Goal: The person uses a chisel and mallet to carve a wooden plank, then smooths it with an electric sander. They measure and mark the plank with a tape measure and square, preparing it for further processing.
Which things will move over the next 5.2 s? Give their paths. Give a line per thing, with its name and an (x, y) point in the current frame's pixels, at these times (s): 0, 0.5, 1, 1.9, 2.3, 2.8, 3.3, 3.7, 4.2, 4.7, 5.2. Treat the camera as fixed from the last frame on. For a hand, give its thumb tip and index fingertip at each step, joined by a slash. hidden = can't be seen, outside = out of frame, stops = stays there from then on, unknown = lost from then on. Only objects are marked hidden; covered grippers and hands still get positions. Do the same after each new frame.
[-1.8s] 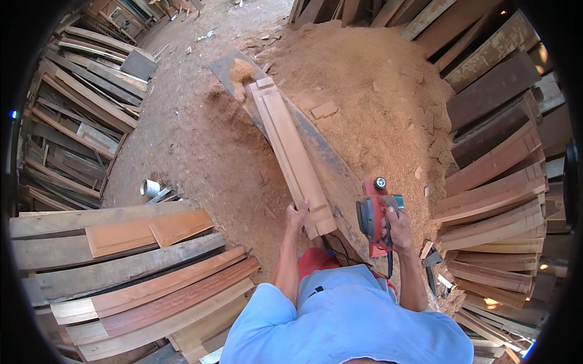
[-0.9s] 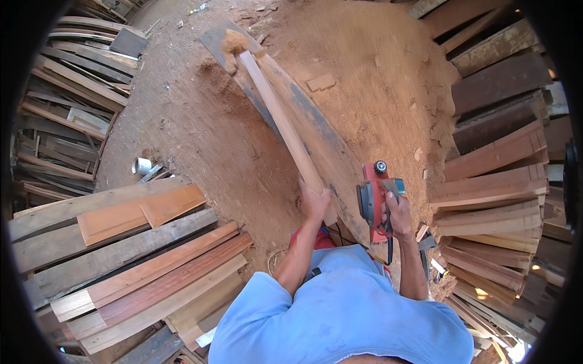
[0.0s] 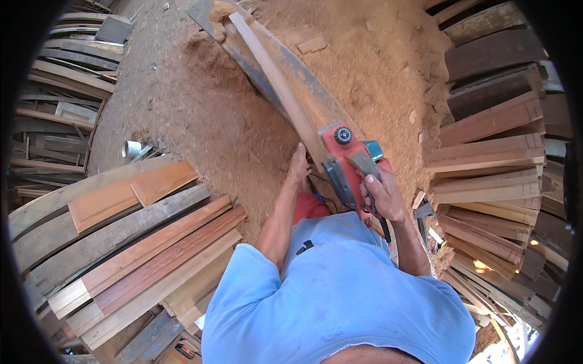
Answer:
light wooden plank with notched ends: (287, 96) (277, 92) (292, 99) (281, 84) (274, 73) stops
red electric planer: (353, 173) (388, 179) (416, 172) (364, 144) (340, 141) (308, 106) (284, 77) (277, 63) (257, 46) (236, 26) (228, 18)
left hand: (299, 142)/(308, 142) (282, 133)/(264, 112) (290, 93)/(254, 98) (283, 70)/(255, 66) (261, 118)/(254, 113) (295, 175)/(290, 170) (281, 152)/(278, 151) (265, 103)/(269, 104) (264, 84)/(267, 87) (262, 83)/(261, 89) (262, 83)/(258, 90)
right hand: (368, 174)/(361, 180) (406, 175)/(393, 178) (437, 172)/(422, 174) (378, 155)/(371, 162) (349, 158)/(349, 162) (312, 112)/(320, 123) (281, 74)/(293, 87) (270, 59)/(281, 71) (252, 37)/(263, 51) (231, 13)/(241, 28) (222, 4)/(234, 19)

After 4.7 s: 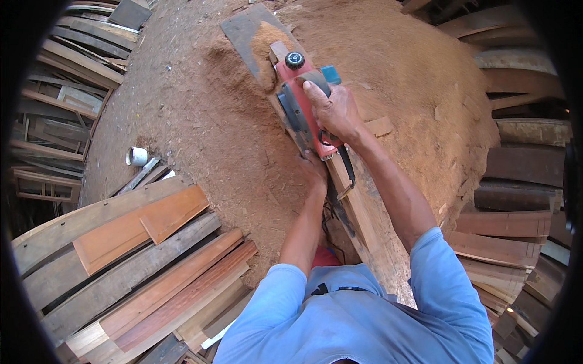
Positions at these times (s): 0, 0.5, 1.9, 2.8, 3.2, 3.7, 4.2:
light wooden plank with notched ends: (340, 173) (340, 173) (340, 173) (361, 190) (383, 221) (384, 223) (392, 256)
red electric planer: (308, 102) (290, 75) (423, 250) (419, 318) (384, 338) (344, 334) (347, 327)
left hand: (308, 150)/(303, 151) (309, 152)/(300, 154) (294, 141)/(283, 143) (377, 233)/(391, 221) (378, 253)/(403, 249) (375, 242)/(407, 245) (385, 271)/(410, 267)
right hand: (306, 83)/(312, 102) (289, 51)/(298, 76) (443, 244)/(431, 242) (430, 324)/(425, 319) (394, 354)/(392, 348) (358, 347)/(353, 343) (359, 334)/(353, 332)

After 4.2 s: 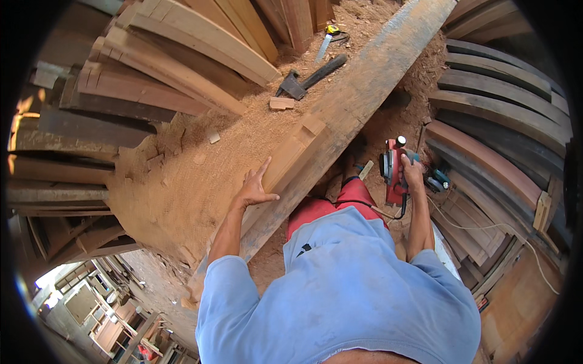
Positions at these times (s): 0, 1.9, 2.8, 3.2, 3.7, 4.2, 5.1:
light wooden plank with notched ends: (271, 177) (246, 192) (281, 169) (285, 167) (266, 172) (263, 181) (280, 190)
red electric planer: (395, 173) (381, 168) (388, 203) hidden hidden hidden hidden
left hand: (276, 200)/(269, 158) (257, 224)/(238, 186) (279, 196)/(271, 160) (285, 188)/(279, 148) (277, 178)/(271, 144) (273, 183)/(265, 154) (302, 200)/(282, 171)
right hand: (402, 155)/(401, 164) (386, 173)/(389, 171) (371, 201)/(369, 200) (369, 176)/(368, 176) (372, 196)/(372, 197) (372, 179)/(372, 178) (349, 83)/(349, 74)

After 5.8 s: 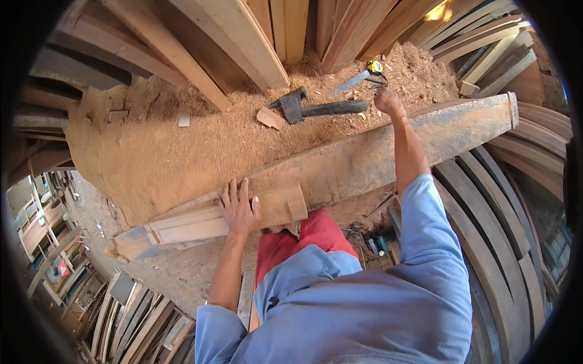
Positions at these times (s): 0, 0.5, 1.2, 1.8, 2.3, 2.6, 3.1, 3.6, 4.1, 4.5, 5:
yellow and black tape measure: (374, 67) (374, 67) (371, 83) (281, 252) (244, 233) (227, 253) (216, 246) (211, 243) (208, 247) (237, 227) (241, 214)
left hand: (255, 200)/(243, 180) (260, 202)/(247, 181) (259, 198)/(245, 179) (280, 253)/(288, 238) (245, 226)/(248, 219) (228, 256)/(226, 243) (212, 245)/(222, 239) (214, 249)/(214, 237) (208, 245)/(209, 239) (164, 227)/(162, 225) (162, 221)/(158, 218)
right hand: (377, 96)/(378, 93) (376, 91)/(375, 89) (395, 96)/(389, 97) (284, 251)/(281, 249) (243, 252)/(240, 229) (223, 249)/(226, 230) (218, 252)/(209, 225) (213, 248)/(218, 234) (204, 259)/(204, 237) (240, 222)/(245, 209) (244, 210)/(253, 201)

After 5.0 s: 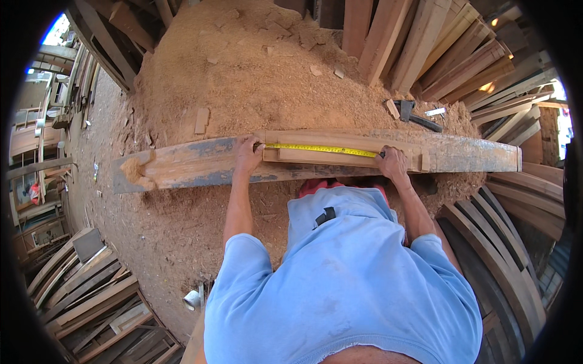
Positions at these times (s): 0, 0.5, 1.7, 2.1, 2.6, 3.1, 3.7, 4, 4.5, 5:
yellow and black tape measure: (383, 155) (383, 152) (414, 160) (414, 162) (413, 162) (413, 162) (413, 160) (422, 159) stops
left hand: (261, 147)/(258, 143) (263, 146)/(259, 143) (247, 151)/(244, 146) (243, 149)/(240, 146) (242, 150)/(239, 147) (243, 149)/(239, 146) (242, 150)/(239, 146) (254, 150)/(250, 144) (261, 148)/(257, 145) (252, 149)/(249, 146)
right hand: (378, 156)/(384, 153) (378, 154)/(383, 151) (410, 160)/(415, 154) (415, 161)/(421, 156) stops

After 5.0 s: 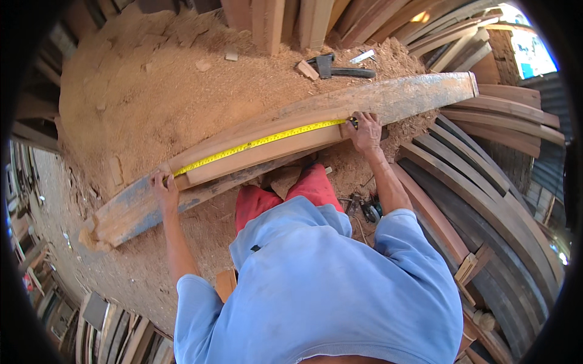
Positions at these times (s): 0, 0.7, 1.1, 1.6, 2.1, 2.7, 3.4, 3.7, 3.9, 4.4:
yellow and black tape measure: (353, 121) (349, 124) (314, 149) (328, 104) (302, 88) (310, 86) stops
small shiny metal square: (362, 57) (362, 57) (362, 57) (362, 57) (362, 57) (356, 64) (378, 71) (353, 74) (326, 58) (326, 58)
left hand: (170, 177)/(166, 175) (167, 179)/(163, 177) (216, 162)/(213, 161) (353, 318)/(388, 296) (318, 118)/(301, 81) (301, 136)/(283, 123) (305, 127)/(284, 118) (297, 131)/(284, 117) (294, 138)/(285, 124) (296, 130)/(281, 116)
right hand: (349, 122)/(354, 115) (346, 125)/(351, 117) (315, 155)/(322, 145) (320, 107)/(331, 98) (297, 76)/(306, 75) (366, 57)/(365, 57) (355, 70)/(353, 68) (358, 72)/(359, 73) (360, 63)/(361, 63) (370, 65)/(372, 67)

